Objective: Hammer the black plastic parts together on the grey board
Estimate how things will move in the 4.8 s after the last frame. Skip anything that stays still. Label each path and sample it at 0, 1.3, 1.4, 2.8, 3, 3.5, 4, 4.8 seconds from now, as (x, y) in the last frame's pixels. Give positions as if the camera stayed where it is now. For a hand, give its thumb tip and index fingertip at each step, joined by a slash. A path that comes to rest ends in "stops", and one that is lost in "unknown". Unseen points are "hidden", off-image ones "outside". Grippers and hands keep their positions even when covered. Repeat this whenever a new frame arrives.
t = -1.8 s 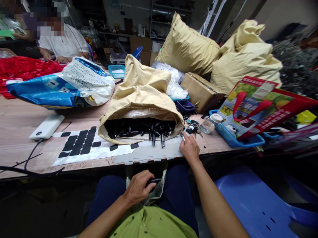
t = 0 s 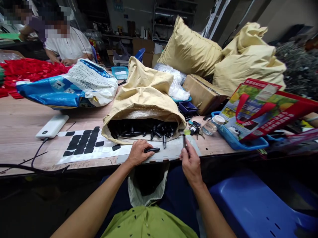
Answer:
black plastic part: (152, 150) (152, 151) (152, 151) (152, 153) (156, 180) hidden hidden hidden
black plastic part: (164, 141) (164, 141) (164, 141) (164, 141) (164, 141) (164, 141) (164, 141) (156, 150)
left hand: (153, 152)/(152, 149) (153, 153)/(152, 150) (153, 153)/(152, 149) (153, 156)/(153, 153) (156, 179)/(158, 176) (147, 182)/(148, 178) (168, 145)/(162, 146) (157, 152)/(156, 149)

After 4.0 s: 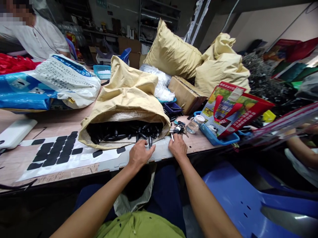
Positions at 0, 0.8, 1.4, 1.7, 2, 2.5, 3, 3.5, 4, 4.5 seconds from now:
small hammer with yellow-green head: (172, 137) (172, 137) (156, 149) (147, 153) (151, 151) (172, 143) (171, 134) hidden hidden hidden
black plastic part: (150, 141) (142, 152) (141, 152) (139, 152) (142, 151) (142, 152) (142, 152) (142, 152) (142, 153) (141, 157)
left hand: (154, 146)/(148, 147) (143, 153)/(142, 151) (143, 153)/(142, 151) (142, 153)/(142, 151) (142, 153)/(142, 151) (142, 153)/(141, 151) (142, 154)/(141, 151) (143, 153)/(141, 151) (142, 154)/(141, 151) (142, 158)/(141, 155)
right hand: (172, 139)/(173, 137) (172, 139)/(173, 137) (159, 152)/(156, 143) (151, 156)/(146, 146) (154, 156)/(150, 146) (173, 147)/(171, 140) (171, 137)/(170, 133) (170, 136)/(170, 131) stops

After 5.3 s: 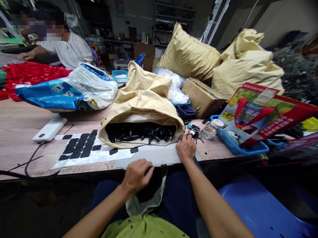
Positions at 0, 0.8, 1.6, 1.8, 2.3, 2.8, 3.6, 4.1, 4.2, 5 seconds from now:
small hammer with yellow-green head: hidden hidden (190, 140) (175, 150) (159, 156) (176, 150) (184, 136) hidden hidden hidden
black plastic part: hidden (137, 141) (151, 153) stops
left hand: (151, 167)/(151, 167) (137, 144)/(136, 141) (152, 155)/(151, 152) (152, 155)/(151, 152) (152, 155)/(151, 152) (152, 156)/(151, 152) (152, 153)/(152, 152) (150, 151)/(151, 153) stops
right hand: (182, 140)/(184, 135) (182, 140)/(184, 135) (190, 143)/(191, 137) (174, 152)/(173, 145) (161, 159)/(157, 151) (178, 154)/(175, 146) (182, 140)/(182, 138) stops

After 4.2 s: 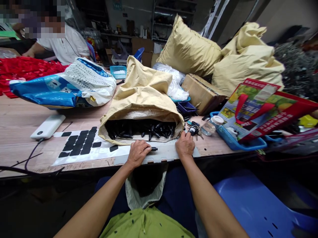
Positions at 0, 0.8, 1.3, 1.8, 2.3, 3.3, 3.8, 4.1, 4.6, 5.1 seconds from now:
black plastic part: (152, 149) (151, 149) (151, 150) (151, 150) (151, 150) (152, 150) (151, 150) (155, 157) hidden hidden
left hand: (151, 147)/(151, 150) (151, 147)/(150, 150) (151, 148)/(151, 150) (151, 149)/(151, 150) (151, 149)/(151, 150) (151, 149)/(152, 150) (151, 148)/(152, 150) (155, 158)/(154, 158) (154, 185)/(156, 182) (125, 131)/(133, 127)

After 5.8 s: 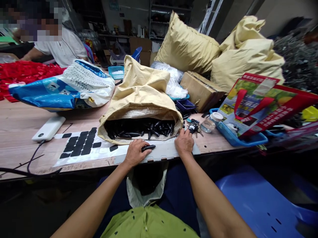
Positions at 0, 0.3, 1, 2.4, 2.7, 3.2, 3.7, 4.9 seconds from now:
small hammer with yellow-green head: hidden (184, 132) (157, 150) (182, 138) (183, 135) stops
left hand: (151, 150)/(150, 146) (149, 150)/(149, 147) (149, 150)/(149, 147) (147, 145)/(149, 145) (147, 145)/(149, 145) (147, 144)/(149, 146) (148, 146)/(149, 146) (151, 174)/(153, 172)
right hand: (181, 134)/(182, 131) (184, 136)/(184, 131) (157, 153)/(154, 145) (185, 143)/(181, 137) (185, 140)/(183, 134) (183, 140)/(182, 135) (184, 140)/(182, 135) (183, 137)/(183, 134)

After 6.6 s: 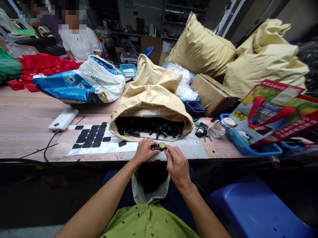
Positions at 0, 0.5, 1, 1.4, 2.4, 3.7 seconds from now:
small hammer with yellow-green head: (166, 150) (168, 151) (185, 144) (187, 143) stops
black plastic part: (157, 148) (157, 149) (156, 145) (158, 145) (161, 185) hidden
left hand: (159, 151)/(159, 147) (158, 151)/(159, 147) (156, 147)/(157, 145) (157, 145)/(159, 146) (160, 185)/(161, 183) (156, 149)/(156, 146)
right hand: (168, 151)/(164, 145) (171, 150)/(168, 146) (188, 147)/(185, 142) (187, 143)/(187, 141) stops

